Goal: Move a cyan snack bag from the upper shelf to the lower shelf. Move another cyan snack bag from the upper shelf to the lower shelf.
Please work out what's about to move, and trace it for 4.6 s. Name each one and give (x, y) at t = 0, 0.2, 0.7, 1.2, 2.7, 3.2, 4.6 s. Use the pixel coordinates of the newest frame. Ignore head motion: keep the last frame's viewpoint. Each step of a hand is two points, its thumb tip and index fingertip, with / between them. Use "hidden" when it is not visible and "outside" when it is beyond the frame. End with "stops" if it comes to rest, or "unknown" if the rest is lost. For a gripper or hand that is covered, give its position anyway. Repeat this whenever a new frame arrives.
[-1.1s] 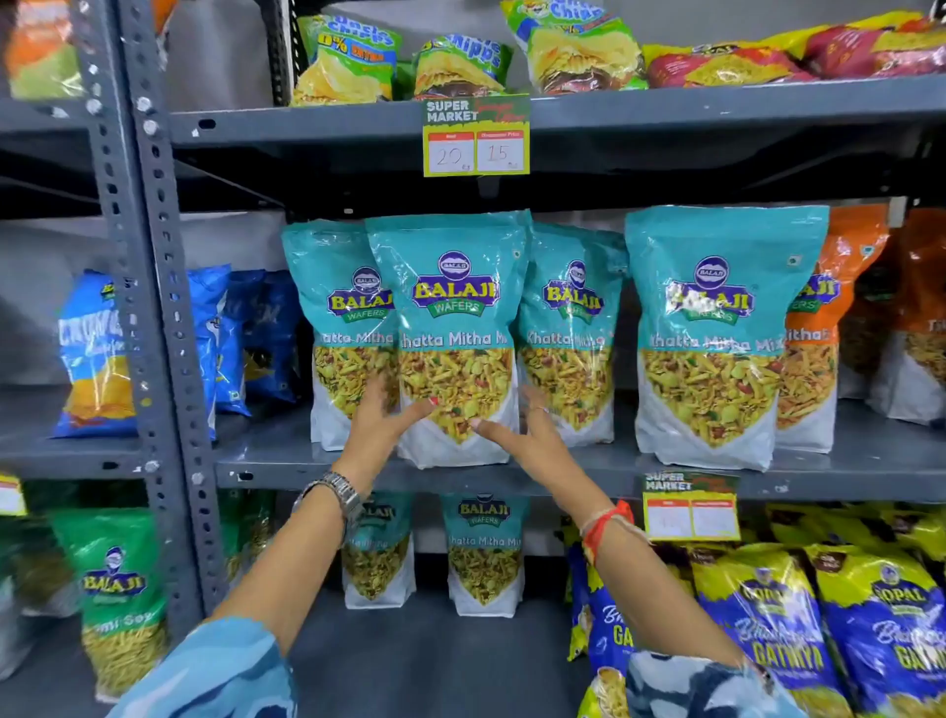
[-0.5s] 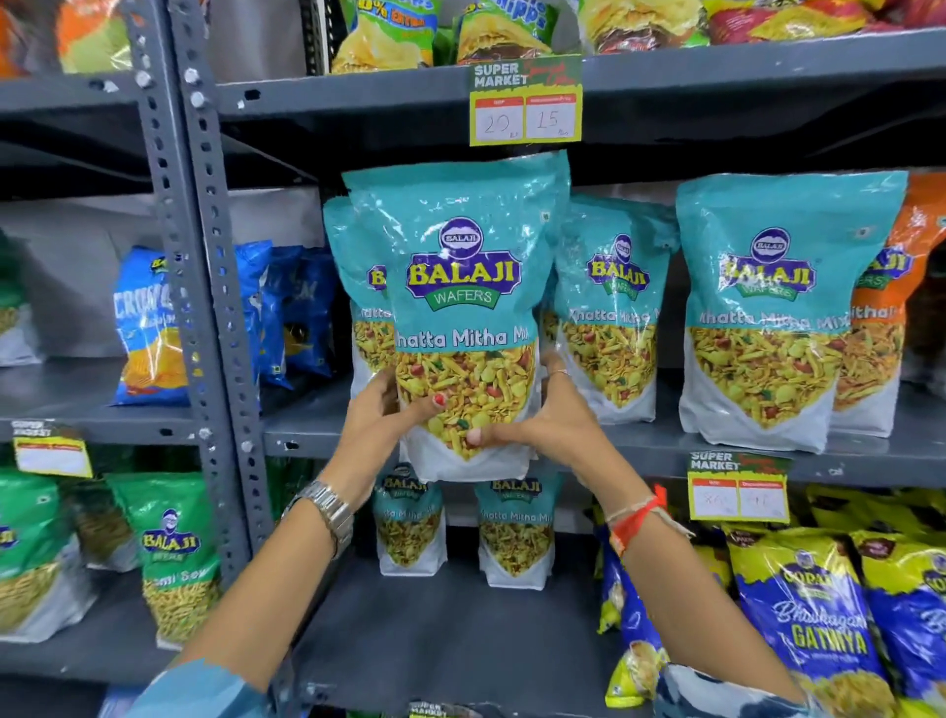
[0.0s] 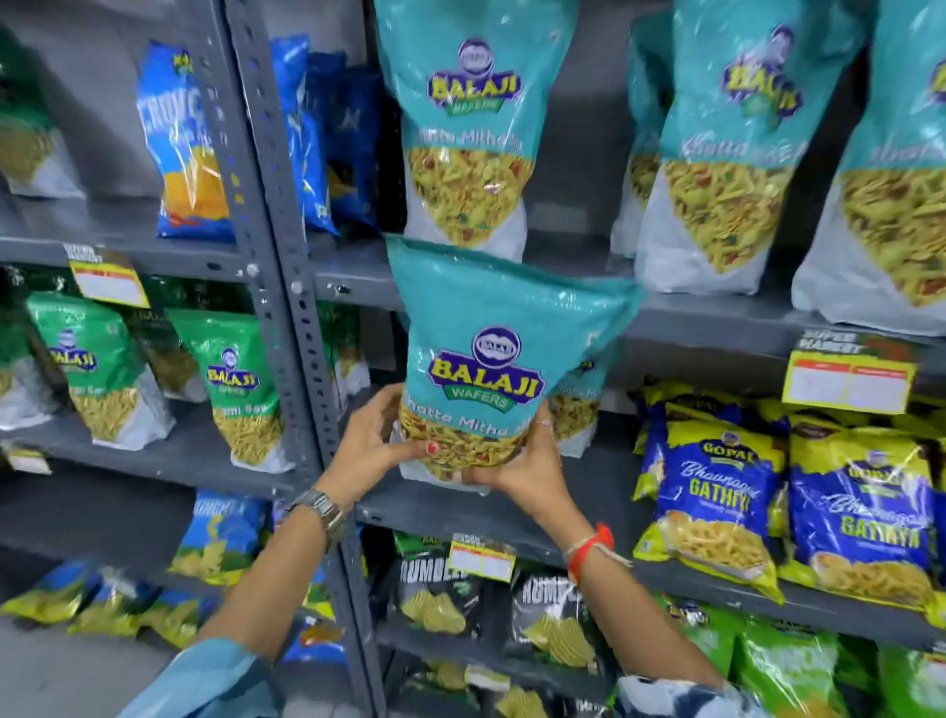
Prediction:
cyan Balaji snack bag: (488, 370) (461, 415) (434, 419) (429, 408) stops
cyan Balaji snack bag: (894, 178) (894, 178) (894, 178) (894, 178) (785, 186) (628, 389) (590, 419)
left hand: (434, 447)/(423, 388) (430, 471)/(424, 426) (413, 462)/(402, 428) (498, 366)/(489, 342) (800, 280)/(699, 236) (580, 453)/(553, 408) (532, 394)/(528, 376)
right hand: (444, 467)/(501, 395) (434, 489)/(485, 430) (427, 482)/(467, 440) (556, 407)/(592, 369) (780, 347)/(850, 278) (583, 494)/(636, 440) (591, 432)/(629, 394)

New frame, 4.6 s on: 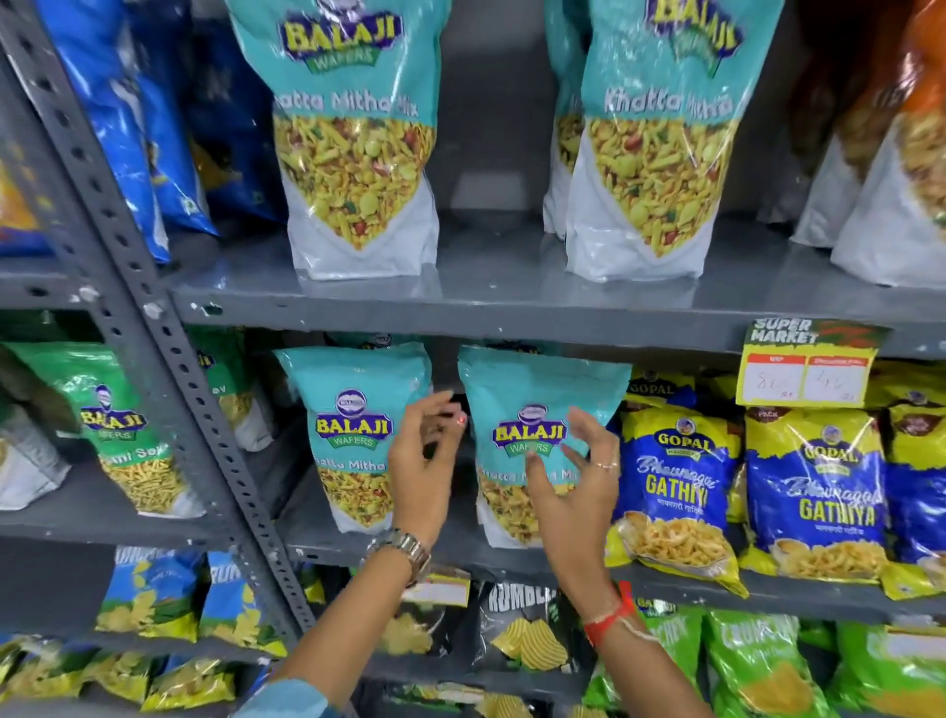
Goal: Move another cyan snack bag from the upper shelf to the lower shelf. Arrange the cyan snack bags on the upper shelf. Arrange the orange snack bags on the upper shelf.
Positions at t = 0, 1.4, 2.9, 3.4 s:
orange Balaji snack bag: (909, 155) (909, 155) (909, 155) (941, 99)
left hand: (459, 415)/(453, 394) (321, 129)/(311, 99) (945, 109)/(920, 96) outside
right hand: (529, 452)/(566, 408) (518, 191)/(580, 136) outside outside

